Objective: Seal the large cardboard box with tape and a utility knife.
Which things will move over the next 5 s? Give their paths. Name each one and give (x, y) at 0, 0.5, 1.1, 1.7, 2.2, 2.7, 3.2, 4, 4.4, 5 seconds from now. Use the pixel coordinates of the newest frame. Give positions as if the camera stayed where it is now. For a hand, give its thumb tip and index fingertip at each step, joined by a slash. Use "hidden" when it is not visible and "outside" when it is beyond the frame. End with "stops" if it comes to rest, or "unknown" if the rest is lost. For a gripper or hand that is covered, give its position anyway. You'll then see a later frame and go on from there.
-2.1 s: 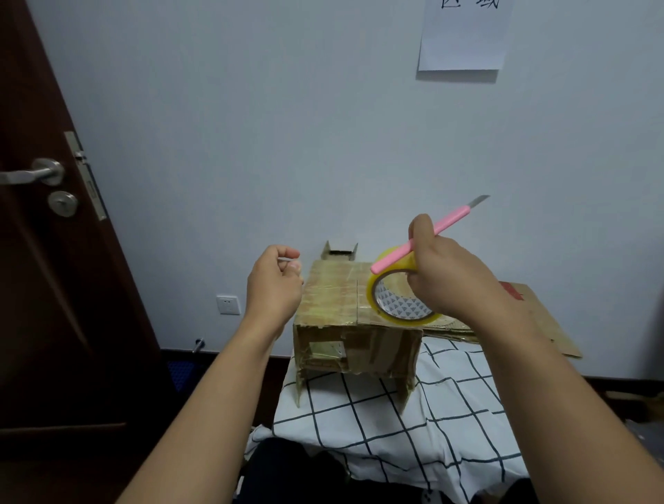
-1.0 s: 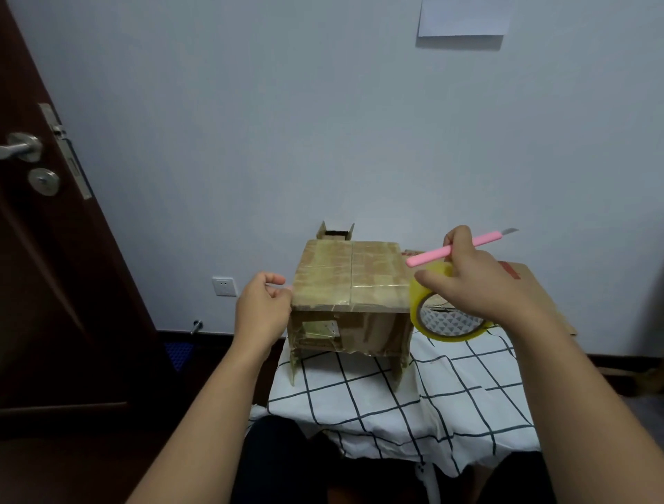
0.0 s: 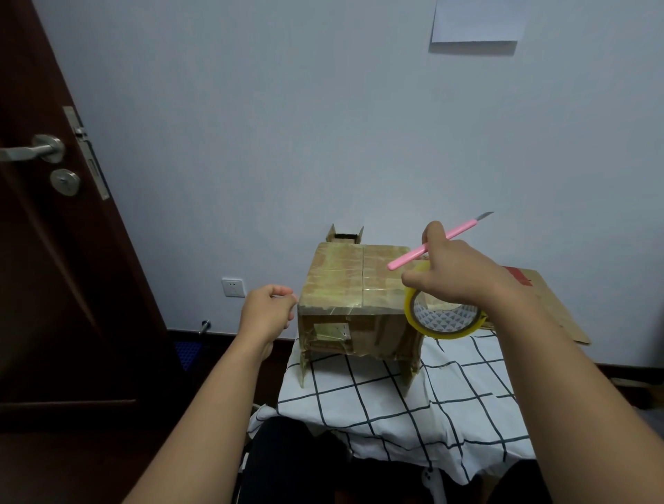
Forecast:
yellowish packing tape roll: (445, 302) (444, 306) (444, 305) (434, 287) (466, 292) (475, 313) (467, 328) (472, 347) (479, 346) (474, 371)
pink utility knife: (438, 242) (439, 245) (454, 245) (483, 278) (517, 267) (522, 291) (512, 307) (521, 326) (522, 328) (508, 353)
left hand: (290, 296)/(292, 292) (287, 286)/(279, 272) (343, 325)/(348, 288) (339, 337)/(340, 290) (326, 331)/(336, 297) (356, 333)/(358, 299) (395, 341)/(392, 294) (400, 316)/(416, 305) (400, 315)/(417, 305) (410, 327)/(425, 306)
right hand: (404, 276)/(424, 250) (402, 274)/(424, 252) (446, 280)/(444, 255) (446, 287)/(472, 277) (484, 286)/(502, 268) (496, 310)/(513, 291) (490, 325)/(505, 307) (492, 343)/(511, 327) (491, 339)/(510, 331) (495, 375)/(499, 355)

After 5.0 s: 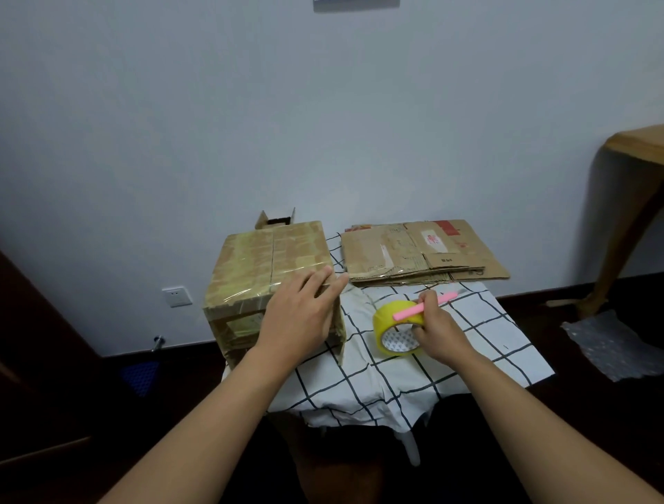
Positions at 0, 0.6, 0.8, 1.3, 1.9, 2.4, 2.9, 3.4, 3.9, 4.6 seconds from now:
yellowish packing tape roll: (400, 328) (384, 346) (381, 346) (385, 346) (385, 346) (385, 346) (385, 346) (385, 346) (390, 348) (400, 351)
pink utility knife: (427, 304) (421, 320) (424, 311) (429, 278) (399, 279) (391, 278) (395, 278) (399, 282) (399, 292) (397, 303)
left hand: (324, 302)/(337, 277) (333, 310)/(332, 286) stops
right hand: (419, 328)/(419, 308) (382, 356)/(407, 323) (385, 335)/(408, 312) (418, 266)/(398, 271) (390, 270)/(387, 279) (389, 272)/(378, 279) (390, 270)/(380, 280) (386, 275)/(381, 273) (373, 305)/(384, 293) (385, 323)/(387, 309)

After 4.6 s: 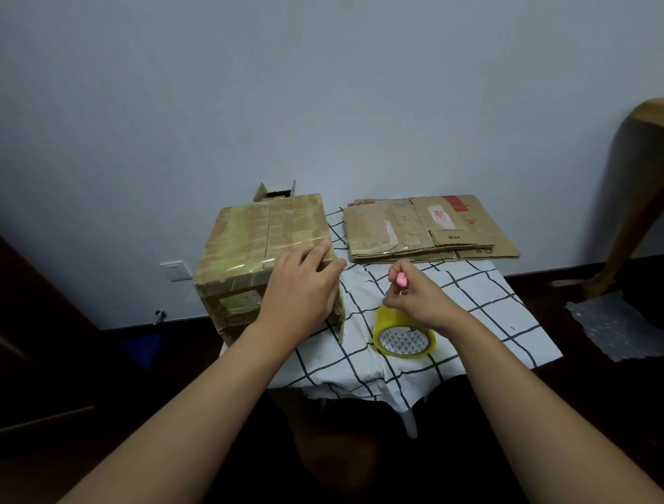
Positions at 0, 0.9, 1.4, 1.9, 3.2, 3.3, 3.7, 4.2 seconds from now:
pink utility knife: (402, 281) (413, 279) (414, 284) (423, 283) (372, 258) (365, 259) (362, 271) (348, 277)
left hand: (328, 279)/(332, 264) (327, 281)/(333, 263) (327, 281)/(334, 264) (328, 282)/(334, 264) (253, 293)/(211, 250) (243, 292)/(196, 254) (228, 296)/(189, 272) (201, 284)/(192, 278)
right hand: (388, 301)/(391, 287) (389, 305)/(403, 280) (395, 304)/(403, 285) (394, 293)/(414, 280) (321, 286)/(348, 249) (320, 280)/(342, 250) (332, 273)/(348, 267) (316, 268)/(342, 269)

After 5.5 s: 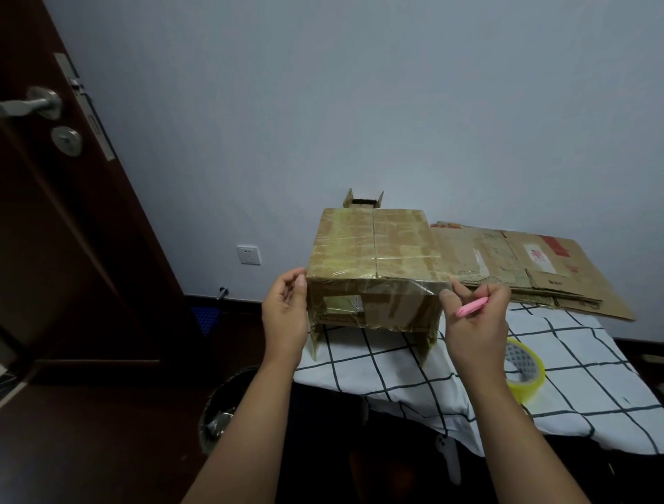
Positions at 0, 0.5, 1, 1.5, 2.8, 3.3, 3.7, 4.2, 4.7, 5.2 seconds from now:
pink utility knife: (473, 307) (471, 306) (467, 305) (476, 307) (489, 311) (485, 312) (481, 309) (482, 293) (462, 290) (456, 283)
left hand: (300, 279)/(304, 270) (334, 286)/(309, 273) (368, 282)/(299, 262) (398, 281)/(361, 268) (447, 289)/(404, 276) (440, 283)/(407, 271) (445, 290)/(403, 270) (436, 288)/(407, 274) (424, 276)/(406, 281) (384, 280)/(373, 254)
right hand: (444, 296)/(471, 300) (436, 295)/(467, 299) (434, 295)/(466, 299) (444, 295)/(472, 301) (455, 301)/(476, 297) (444, 309)/(462, 301) (456, 320)/(470, 302) (440, 300)/(465, 290) (443, 305)/(448, 291) (443, 298)/(444, 285)

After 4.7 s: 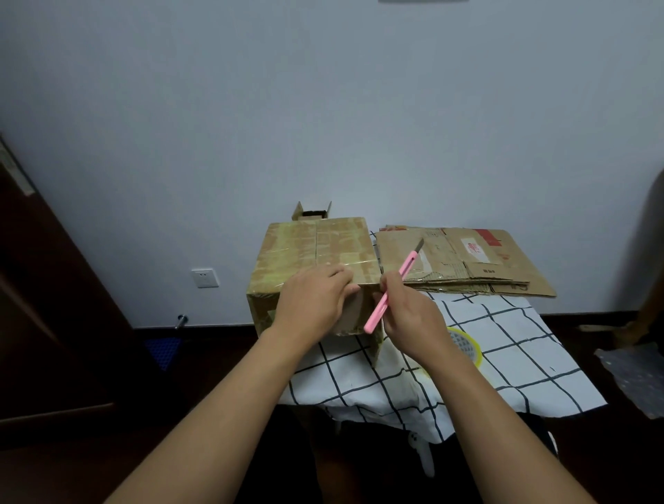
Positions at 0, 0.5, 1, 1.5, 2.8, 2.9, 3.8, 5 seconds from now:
large taped cardboard box: (314, 280) (314, 279) (316, 280) (314, 232) (315, 297) (313, 297) (315, 258) (312, 253)
pink utility knife: (393, 289) (388, 283) (395, 257) (391, 216) (388, 302) (393, 299) (371, 260) (400, 256)
left hand: (357, 280)/(343, 286) (323, 289)/(312, 265) (320, 289)/(318, 256) (271, 235)/(260, 231) (259, 302)/(274, 305) (249, 304)/(266, 301) (290, 265)/(270, 249) (336, 257)/(308, 236)
right hand: (379, 305)/(381, 291) (378, 299)/(377, 286) (369, 268)/(384, 260) (361, 225)/(382, 220) (372, 297)/(380, 304) (378, 287)/(380, 298) (349, 264)/(364, 255) (377, 258)/(391, 253)

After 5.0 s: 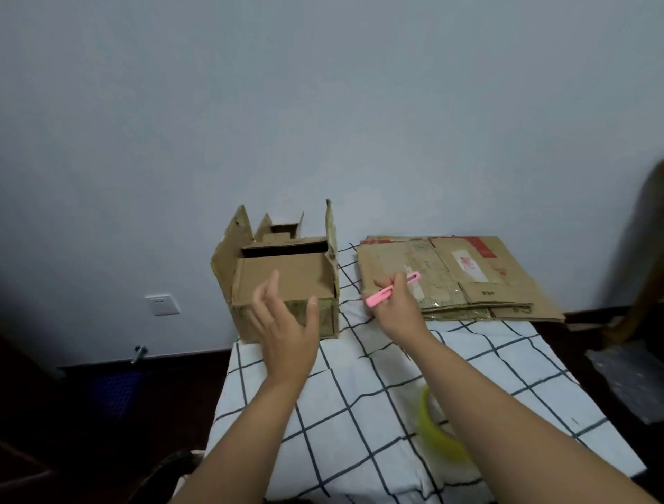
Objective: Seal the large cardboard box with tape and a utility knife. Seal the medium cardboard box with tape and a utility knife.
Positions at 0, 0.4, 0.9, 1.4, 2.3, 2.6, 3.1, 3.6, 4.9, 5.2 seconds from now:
pink utility knife: (392, 290) (463, 303) (462, 306) (484, 296) (455, 336) (390, 379) (401, 397) (411, 395) (410, 381) (408, 376)
medium brown cardboard box: (428, 274) (427, 275) (424, 277) (430, 251) (311, 311) (286, 348) (300, 367) (290, 381) (302, 379) (302, 382)
left hand: (312, 299)/(274, 274) (413, 315)/(392, 290) (390, 293)/(369, 278) (402, 283)/(387, 258) (211, 408)/(188, 362) (202, 428)/(162, 373) (238, 445)/(209, 415) (207, 385)/(168, 342) (227, 364)/(179, 303) (240, 359)/(234, 281)
right hand: (364, 293)/(380, 286) (445, 318)/(451, 307) (439, 325)/(449, 309) (469, 309)/(468, 295) (391, 332)/(435, 321) (349, 377)/(379, 365) (388, 388)/(391, 395) (347, 396)/(386, 387) (354, 389)/(389, 375) (356, 381)/(392, 369)

